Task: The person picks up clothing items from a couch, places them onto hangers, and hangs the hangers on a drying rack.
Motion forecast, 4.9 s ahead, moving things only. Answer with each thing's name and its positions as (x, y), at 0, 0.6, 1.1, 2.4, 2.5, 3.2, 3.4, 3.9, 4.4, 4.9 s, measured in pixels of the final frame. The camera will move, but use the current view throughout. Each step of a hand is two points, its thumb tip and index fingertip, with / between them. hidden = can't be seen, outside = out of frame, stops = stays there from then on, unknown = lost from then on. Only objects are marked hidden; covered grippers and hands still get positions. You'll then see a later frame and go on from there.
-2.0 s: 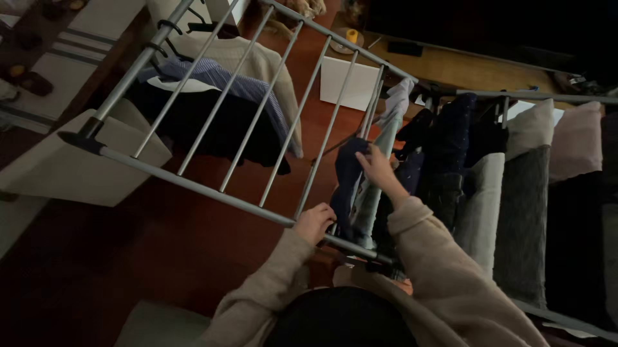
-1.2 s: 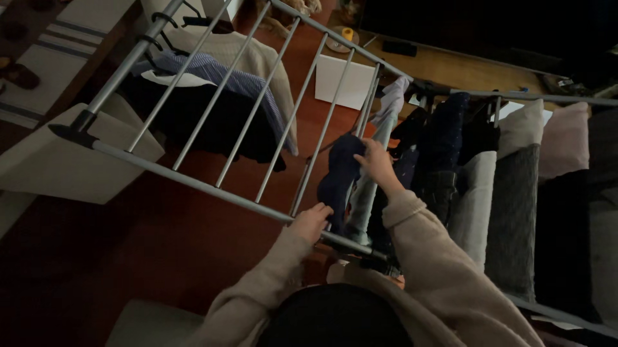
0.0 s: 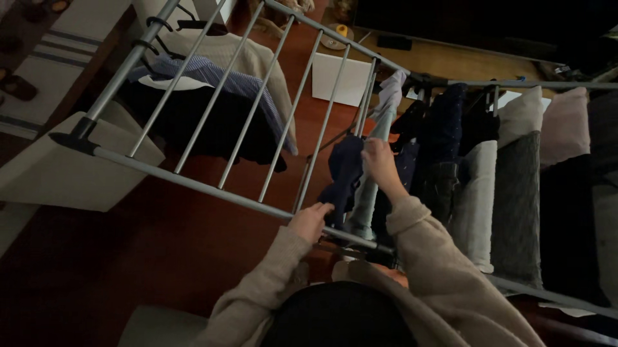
left hand: (321, 220)/(333, 209) (322, 225)/(336, 218) (323, 222)/(335, 223) outside outside outside outside outside outside outside
right hand: (363, 150)/(369, 138) (349, 171)/(349, 153) (344, 237)/(338, 224) outside outside outside outside outside outside outside

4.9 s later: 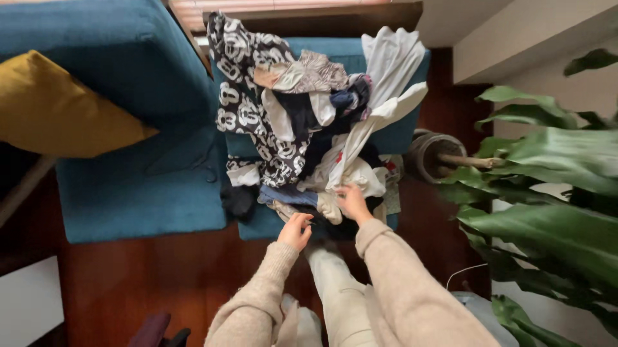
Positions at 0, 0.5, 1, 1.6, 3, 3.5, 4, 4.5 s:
cream white garment: (355, 154) (350, 159) (356, 156) (332, 193) outside outside outside outside
left hand: (311, 227)/(313, 218) (309, 231)/(313, 224) (315, 246)/(316, 225) (287, 230)/(293, 227) outside outside outside outside
right hand: (335, 198)/(336, 191) (349, 192)/(346, 187) (331, 220)/(335, 215) (291, 277)/(294, 268) outside outside outside outside

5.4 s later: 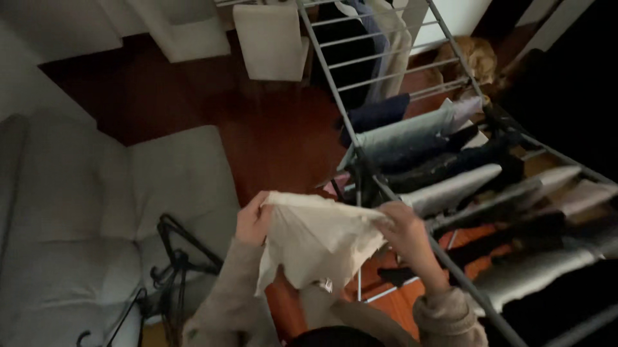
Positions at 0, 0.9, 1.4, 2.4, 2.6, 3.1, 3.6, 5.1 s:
cream white garment: (317, 237) (331, 116) (317, 91) (331, 77) (335, 85) (346, 88) (411, 102) (441, 52)
left hand: (273, 202)/(271, 191) (303, 69)/(310, 73) (314, 53)/(322, 60) (322, 31)/(330, 36) (342, 59)/(344, 62) (327, 121)/(341, 116) (331, 115)/(335, 113) (410, 60)/(418, 55)
right hand: (373, 220)/(377, 208) (387, 117)/(382, 104) (357, 90)/(343, 75) (366, 91)/(373, 95) (353, 81)/(362, 69) (356, 57)/(355, 65) (452, 54)/(448, 63) (458, 35)/(463, 40)

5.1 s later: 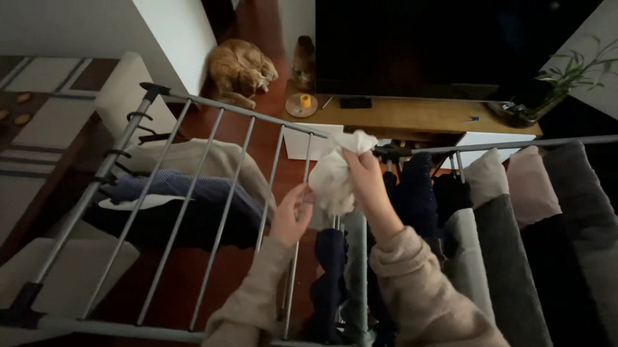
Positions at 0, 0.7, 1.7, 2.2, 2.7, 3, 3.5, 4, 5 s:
cream white garment: (336, 173) (337, 167) (340, 186) (333, 193) (333, 196) (333, 198) (336, 194) (337, 183) (333, 181)
left hand: (312, 205)/(305, 185) (295, 183)/(298, 181) (349, 239)/(350, 231) (338, 242)/(339, 234) (340, 241)/(346, 229) (322, 222)/(326, 238) (335, 237)/(328, 230) (337, 245)/(335, 228) (328, 254)/(337, 231)
right hand: (346, 155)/(346, 147) (368, 140)/(371, 132) (359, 171)/(350, 161) (347, 186)/(347, 177) (341, 156)/(344, 152) (341, 167)/(344, 165) (344, 158)/(344, 156) (347, 143)/(353, 146) (346, 141)/(350, 129)

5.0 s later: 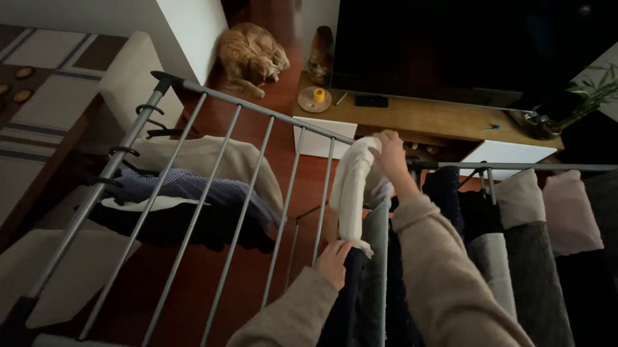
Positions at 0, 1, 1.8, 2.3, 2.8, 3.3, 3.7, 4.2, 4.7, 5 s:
left hand: (341, 268)/(352, 244) (348, 257)/(349, 243) (353, 257)/(345, 250) (352, 252)/(346, 239) (349, 255)/(347, 242) (348, 266)/(348, 246) (345, 267)/(349, 250) (344, 287)/(351, 262) (323, 304)/(339, 281) (302, 324)/(321, 305)
right hand: (370, 149)/(374, 136) (360, 161)/(363, 158) (358, 237)/(359, 233) (355, 233)/(355, 218) (348, 231)/(351, 215) (358, 153)/(363, 146) (366, 156)/(365, 161) (345, 215)/(362, 199) (354, 266)/(353, 248) (340, 317)/(340, 292)

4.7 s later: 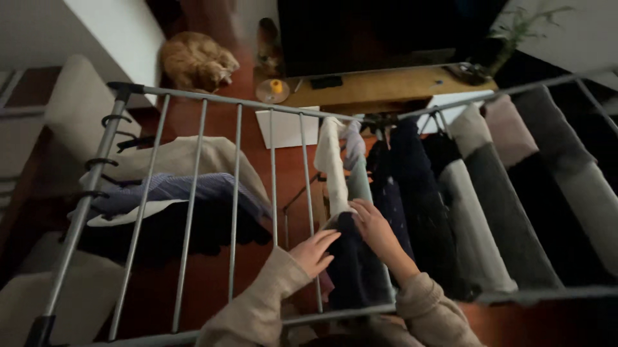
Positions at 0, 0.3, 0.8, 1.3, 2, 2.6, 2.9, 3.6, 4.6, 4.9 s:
left hand: (333, 255)/(342, 232) (319, 278)/(332, 257) (326, 283)/(340, 267) (437, 333)/(452, 328) outside outside outside outside outside outside
right hand: (351, 218)/(347, 204) (351, 263)/(346, 243) (352, 298)/(346, 285) outside outside outside outside outside outside outside

